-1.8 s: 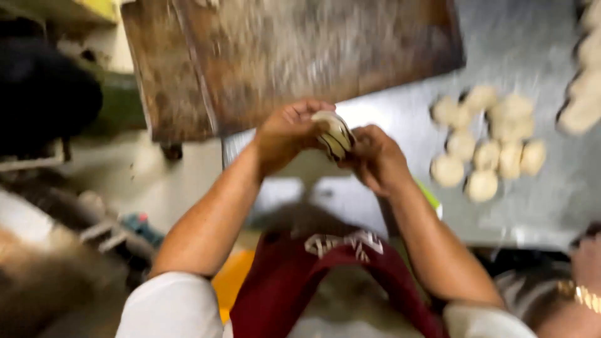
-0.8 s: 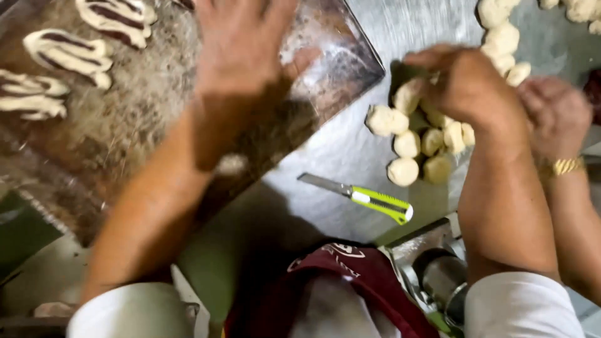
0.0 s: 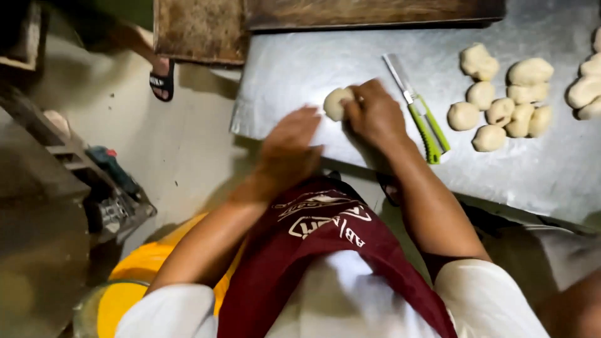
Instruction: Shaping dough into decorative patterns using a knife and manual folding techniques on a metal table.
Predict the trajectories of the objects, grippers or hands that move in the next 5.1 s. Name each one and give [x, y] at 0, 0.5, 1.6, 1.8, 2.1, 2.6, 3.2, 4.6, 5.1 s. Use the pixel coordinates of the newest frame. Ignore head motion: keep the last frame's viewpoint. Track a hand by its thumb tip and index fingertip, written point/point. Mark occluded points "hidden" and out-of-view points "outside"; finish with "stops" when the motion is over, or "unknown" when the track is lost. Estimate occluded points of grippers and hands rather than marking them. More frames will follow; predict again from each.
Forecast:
green utility knife: [417, 108] [417, 108] [335, 128] [330, 126] [348, 141] [389, 130] [416, 85] stops
filled dough piece: [338, 103] [345, 103] [360, 104] [363, 108] [358, 113] [338, 108] [325, 97] [340, 149] [329, 57]
left hand: [328, 144]/[322, 117] [352, 161]/[357, 119] [310, 137]/[321, 113] [315, 141]/[325, 112] [320, 140]/[328, 112] [347, 85]/[341, 86] [321, 110]/[313, 95] [342, 117]/[340, 101] outside
right hand: [352, 101]/[354, 87] [324, 65]/[323, 52] [333, 147]/[340, 110] [331, 146]/[337, 109] [344, 156]/[351, 122] [393, 148]/[386, 112] [369, 110]/[365, 99] [353, 132]/[356, 122] [311, 20]/outside

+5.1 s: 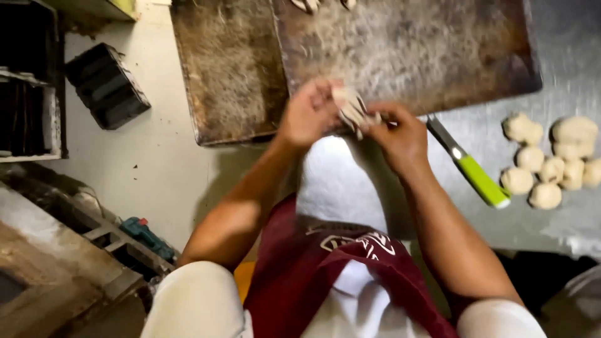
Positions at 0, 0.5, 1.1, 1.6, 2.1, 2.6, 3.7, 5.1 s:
green utility knife: [467, 164] [467, 164] [467, 164] [467, 164] [469, 156] [457, 192] [409, 236] [464, 154]
filled dough piece: [350, 108] [330, 40] hidden hidden hidden hidden hidden hidden
filled dough piece: [522, 129] [522, 129] [409, 166] [365, 170] [392, 171] [393, 176] [390, 171] [390, 157]
left hand: [342, 102]/[338, 85] [347, 77]/[339, 30] [371, 203]/[370, 179] [377, 205]/[385, 184] [384, 180]/[388, 170] [400, 211]/[409, 176] [385, 208]/[383, 189] [382, 187]/[377, 181]
right hand: [366, 127]/[372, 110] [428, 83]/[429, 63] [450, 178]/[439, 166] [350, 141]/[353, 136] [474, 178]/[476, 151] [455, 209]/[473, 167] [412, 255]/[410, 225] [418, 184]/[412, 176]

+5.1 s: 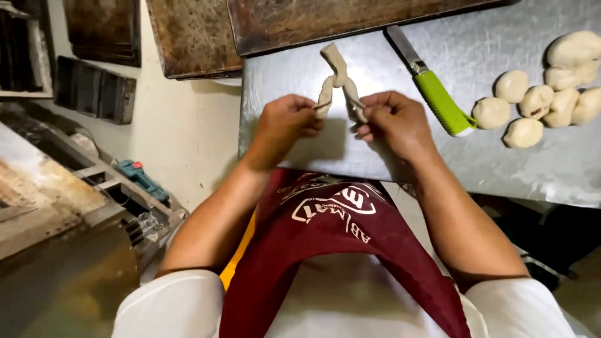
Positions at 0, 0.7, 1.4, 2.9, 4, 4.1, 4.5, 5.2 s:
filled dough piece: [338, 83] [325, 101] [327, 101] [334, 108] [355, 118] [366, 111] [364, 15] outside
left hand: [318, 114]/[317, 109] [313, 112]/[302, 107] [327, 108]/[332, 109] [326, 99]/[327, 97] [353, 111]/[355, 96] [358, 103]/[359, 86] [350, 14]/outside outside
right hand: [363, 114]/[360, 106] [330, 60]/[339, 57] [342, 143]/[340, 122] [362, 124]/[368, 122] [371, 135]/[373, 122] [375, 130]/[381, 115] [378, 40]/[386, 21] outside

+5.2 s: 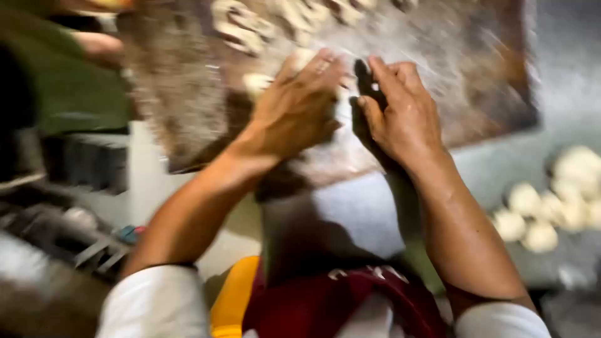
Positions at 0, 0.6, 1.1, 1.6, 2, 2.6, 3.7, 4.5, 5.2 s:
green utility knife: [449, 207] [449, 207] [449, 207] [443, 190] [453, 263] [403, 293] [450, 182] stops
filled dough piece: [308, 64] [302, 42] stops
filled dough piece: [523, 199] [519, 221] [372, 234] [381, 230] [388, 245] [379, 235] [377, 216] [372, 230] [396, 239]
left hand: [339, 128]/[345, 64] [353, 274]/[348, 250] [389, 270]/[388, 257] [397, 266]/[390, 231] [377, 265]/[370, 240] [366, 266]/[364, 238] [377, 245]/[362, 228] [381, 271]/[358, 242] [394, 246]/[387, 219]
right hand: [363, 100]/[371, 57] [507, 233]/[515, 219] [370, 217]/[370, 198] [444, 210]/[448, 186] [446, 282]/[443, 249] [405, 315]/[401, 280] [394, 239]/[394, 222] [375, 199]/[370, 189] [415, 245]/[413, 236]

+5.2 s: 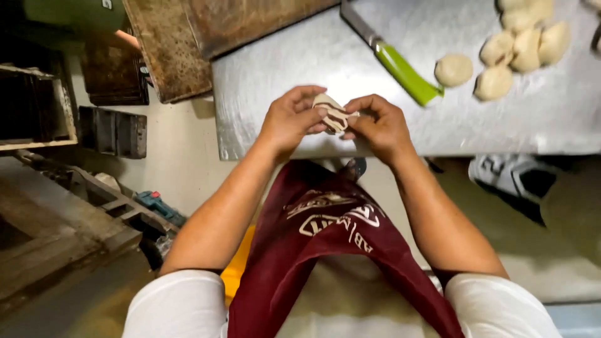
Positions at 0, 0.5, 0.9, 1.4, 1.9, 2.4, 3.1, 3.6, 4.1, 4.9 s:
green utility knife: [390, 57] [390, 57] [390, 57] [390, 57] [390, 57] [390, 57] [390, 57] [401, 90] [341, 111] [406, 123]
filled dough piece: [332, 114] outside outside outside stops
filled dough piece: outside outside outside [517, 1] outside [369, 71] [317, 69] [325, 66] [321, 67] [322, 58]
filled dough piece: [526, 15] [526, 15] [526, 15] outside outside outside stops
left hand: [325, 111]/[321, 88] outside outside [430, 26]/outside outside [364, 69]/[364, 36] [346, 114]/[332, 78] [331, 99]/[303, 62] [324, 110]/[314, 84] [311, 62]/[310, 66]
right hand: [351, 119]/[349, 110] outside outside [519, 19]/outside outside [401, 75]/[409, 42] [286, 38]/[290, 28] [404, 116]/[398, 61] [343, 126]/[330, 80] [406, 139]/[384, 92]

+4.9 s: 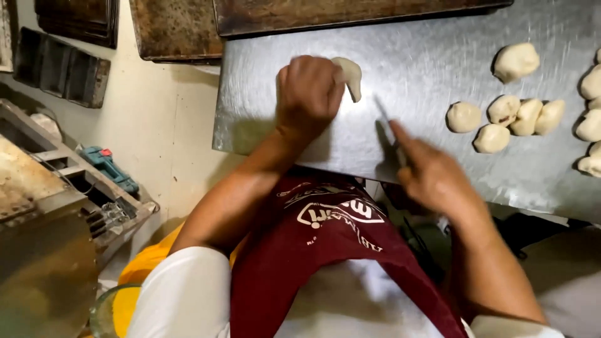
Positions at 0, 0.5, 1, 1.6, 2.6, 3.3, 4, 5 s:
green utility knife: [402, 153] [407, 78] [407, 78] [407, 78] [407, 78] [407, 78] [407, 78] [366, 158]
filled dough piece: [347, 75] [335, 52] [314, 78] [316, 82] [338, 43] outside hidden hidden
filled dough piece: [516, 61] [516, 61] [516, 61] [516, 61] [516, 61] [428, 86] [357, 106] [359, 102]
left hand: [334, 76]/[331, 79] [330, 95]/[322, 71] [290, 105]/[296, 90] [295, 88]/[292, 64] [330, 23]/outside outside [356, 147]/[364, 119] [339, 149]/[337, 114]
right hand: [403, 173]/[393, 121] [348, 89]/[358, 75] [316, 112]/[320, 108] [331, 45]/[343, 23] [348, 58]/[365, 50] outside [371, 86]/[386, 69] [367, 187]/[369, 138]

